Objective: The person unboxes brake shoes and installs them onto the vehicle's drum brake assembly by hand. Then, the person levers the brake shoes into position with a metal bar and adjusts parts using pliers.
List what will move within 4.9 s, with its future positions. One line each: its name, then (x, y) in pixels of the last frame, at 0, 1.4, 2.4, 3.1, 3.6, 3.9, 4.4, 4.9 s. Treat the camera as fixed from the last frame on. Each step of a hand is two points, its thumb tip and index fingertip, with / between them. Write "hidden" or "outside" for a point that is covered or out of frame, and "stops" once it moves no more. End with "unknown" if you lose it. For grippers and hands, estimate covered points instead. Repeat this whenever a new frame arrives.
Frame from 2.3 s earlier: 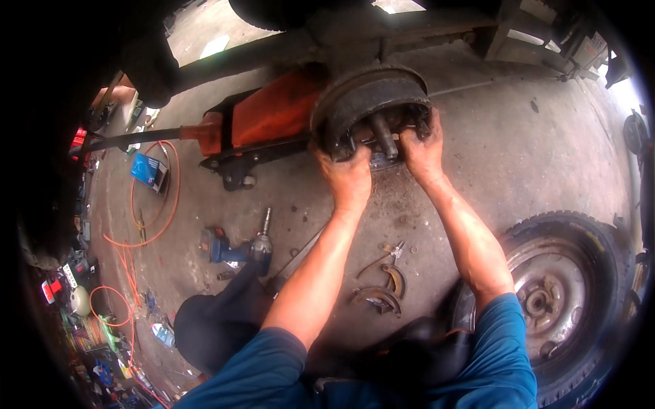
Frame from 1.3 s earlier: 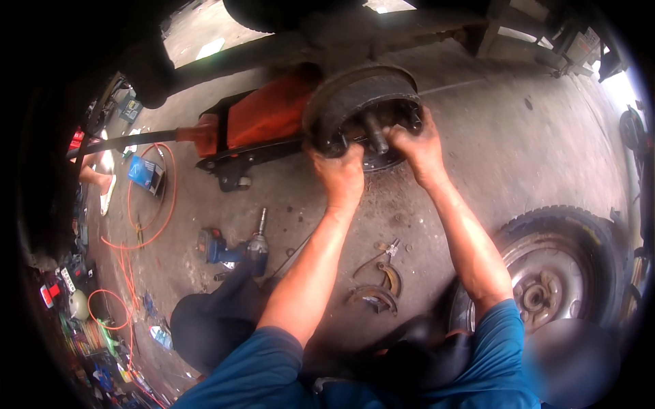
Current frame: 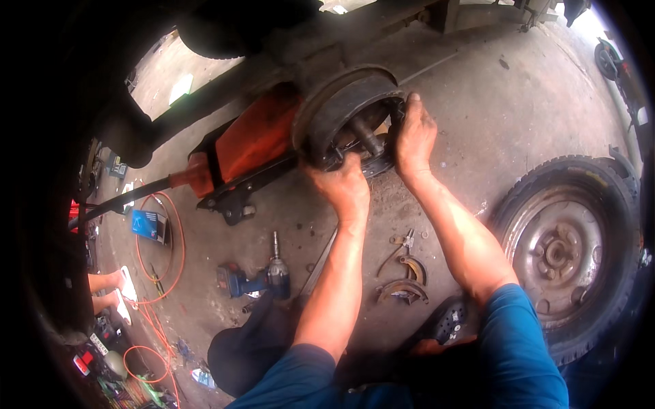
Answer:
long flat metal bar: (320, 261) (320, 261) (317, 249) (310, 172) (392, 265) (390, 228) (324, 163) (379, 238)
new dark curved brake shoe: (346, 104) (354, 96) (361, 94) (356, 91) (354, 96) (351, 95) (352, 94) (343, 102)
left hand: (350, 152)/(311, 142) (306, 258)/(310, 237) (303, 275)/(299, 264) (284, 210)/(290, 190) (322, 241)/(329, 228) (327, 208)/(326, 198) (296, 198)/(297, 178) (314, 217)/(315, 202)
right hand: (417, 95)/(399, 114) (408, 91)/(401, 86) (424, 84)/(404, 81) (414, 86)/(400, 83) (424, 85)/(402, 82) (421, 86)/(400, 79) (421, 87)/(400, 84) (421, 85)/(400, 78)

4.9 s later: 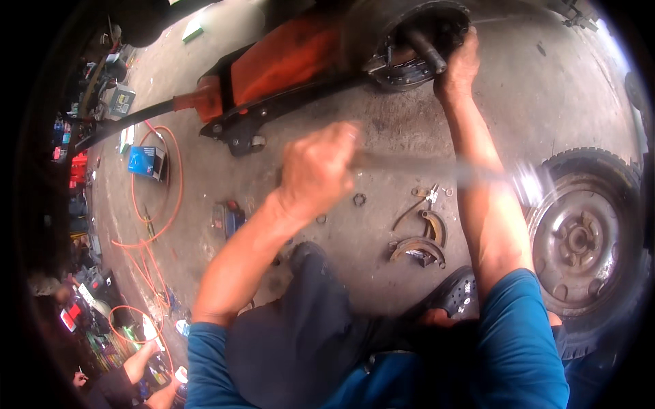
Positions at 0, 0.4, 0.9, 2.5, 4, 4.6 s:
long flat metal bar: (430, 168) (401, 127) (345, 232) (412, 29) (419, 173) (419, 159)
new dark curved brake shoe: (404, 12) (419, 12) (415, 1) stops
left hand: (345, 140)/(349, 121) (337, 157)/(339, 139) (329, 252)/(319, 244) (375, 88)/(355, 79) (318, 178)/(314, 156) (354, 178)/(333, 157)
right hand: (477, 29)/(453, 20) (476, 30)/(454, 27) (473, 28)/(440, 28) (462, 40)/(430, 37) (432, 133)/(410, 134) (433, 130)/(411, 135)

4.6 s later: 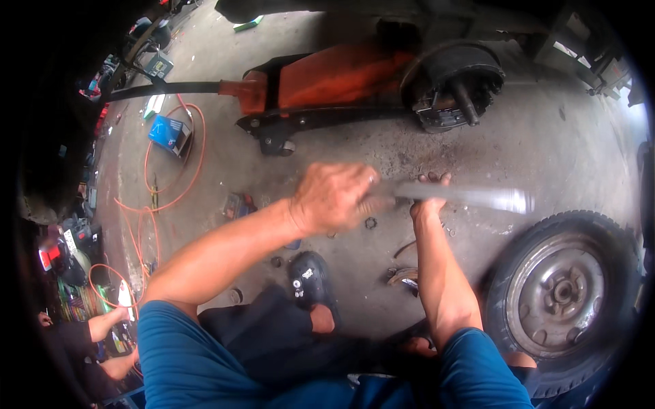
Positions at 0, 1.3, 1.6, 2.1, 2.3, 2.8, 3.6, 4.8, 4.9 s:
long flat metal bar: (440, 193) (383, 107) (382, 110) (365, 119) (326, 131) (363, 103) (453, 128) (500, 156) (465, 93)
left hand: (381, 199)/(368, 176) (333, 131)/(316, 122) (330, 140)/(321, 133) (319, 149)/(314, 140) (312, 153)/(306, 145) (310, 149)/(313, 143) (393, 156)/(389, 141) (428, 147)/(421, 123) (419, 126)/(409, 110)
right hand: (449, 173)/(428, 174) (424, 184)/(419, 175) (432, 175)/(410, 174) (422, 175)/(400, 177) (422, 176)/(401, 179) (413, 171)/(395, 174) (408, 174)/(392, 178) (402, 169)/(386, 175) (400, 170)/(384, 177)

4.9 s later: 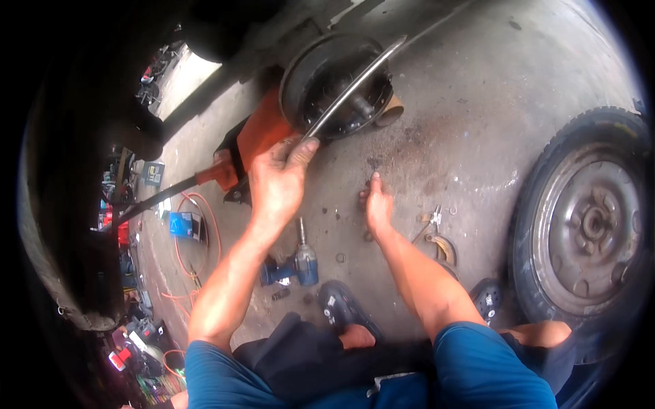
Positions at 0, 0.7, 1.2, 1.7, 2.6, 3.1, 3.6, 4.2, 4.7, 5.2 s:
long flat metal bar: (348, 92) (338, 276) (355, 279) (353, 284) (348, 280) (345, 280) (348, 278) (352, 279) (361, 279) (361, 279)
orange-handled pliers: (432, 223) (432, 223) (432, 223) (432, 223) (432, 223) (432, 223) (432, 223) (432, 223) (422, 226) (413, 213)
small metal retaining clip: hidden hidden hidden (416, 205) (391, 65) (384, 65) (397, 63) hidden hidden (447, 147)
left hand: (316, 156)/(308, 143) (316, 280)/(315, 268) (339, 269)/(343, 261) (347, 266)/(351, 256) (347, 253)/(346, 240) (348, 256)/(348, 244) (349, 256)/(349, 245) (337, 267)/(339, 259) (400, 250)/(395, 244) (408, 230)/(400, 222)
right hand: (374, 176)/(367, 188) (449, 153)/(451, 152) (428, 215)/(427, 205) (412, 213)/(417, 210) (393, 63)/(396, 56) (389, 73)/(399, 60) (408, 74)/(415, 62) (436, 185)/(437, 180) (433, 110)/(445, 101) (445, 148)/(443, 150)

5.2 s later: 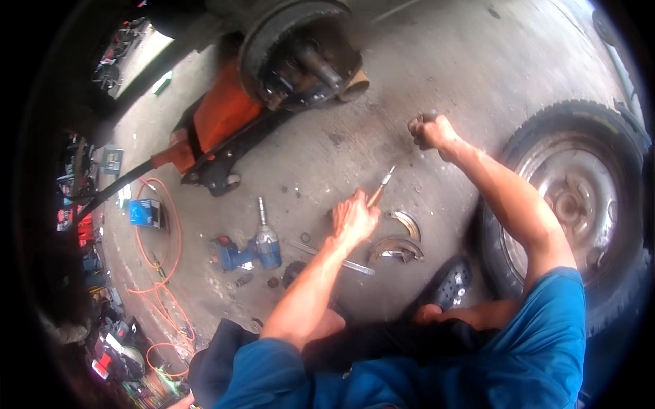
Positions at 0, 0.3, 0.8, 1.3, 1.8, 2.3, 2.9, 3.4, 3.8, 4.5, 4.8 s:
orange-handled pliers: (379, 190) (395, 149) (379, 136) (387, 136) (382, 134) (378, 132) (375, 127) stops
small metal retaining clip: (416, 124) (379, 118) (372, 86) (378, 80) (374, 77) (370, 79) (370, 80) (371, 82) stops
left hand: (373, 207)/(365, 199) (394, 182)/(386, 176) (407, 197)/(399, 158) (402, 214)/(398, 159) unknown
right hand: (413, 125)/(411, 127) (384, 117)/(380, 119) (385, 86)/(377, 85) (392, 75)/(382, 72) (388, 77)/(378, 74) (385, 78)/(377, 76) (386, 81)/(377, 77) (385, 86)/(379, 79) (384, 87)/(378, 81) stops

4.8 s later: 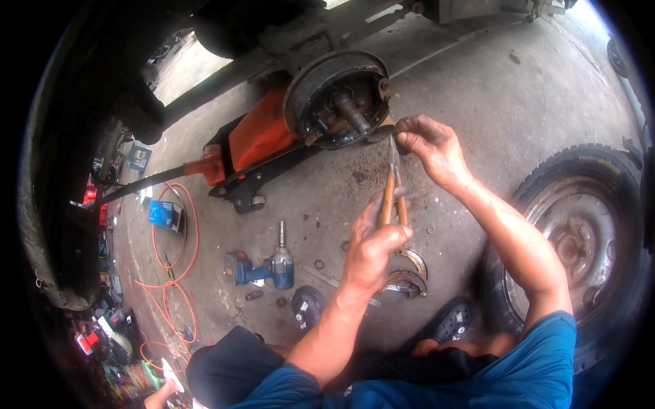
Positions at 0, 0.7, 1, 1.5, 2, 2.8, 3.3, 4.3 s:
orange-handled pliers: (394, 172) (394, 122) (401, 114) (405, 96) (396, 129) (396, 252) (367, 266) (328, 287)
small metal retaining clip: (393, 133) (382, 87) (382, 85) (382, 84) (381, 85) hidden hidden hidden
left hand: (403, 232)/(401, 190) (423, 163)/(421, 132) (440, 143)/(435, 124) (452, 104)/(448, 95) (425, 176)/(427, 155) (367, 261)/(378, 254) (333, 272)/(348, 264) (300, 293)/(312, 285)
right hand: (403, 136)/(400, 130) (389, 88)/(393, 88) (391, 87)/(392, 86) (392, 86)/(393, 83) (392, 85)/(386, 85) (397, 90)/(400, 85) (438, 87)/(444, 78) (444, 207)/(444, 204)

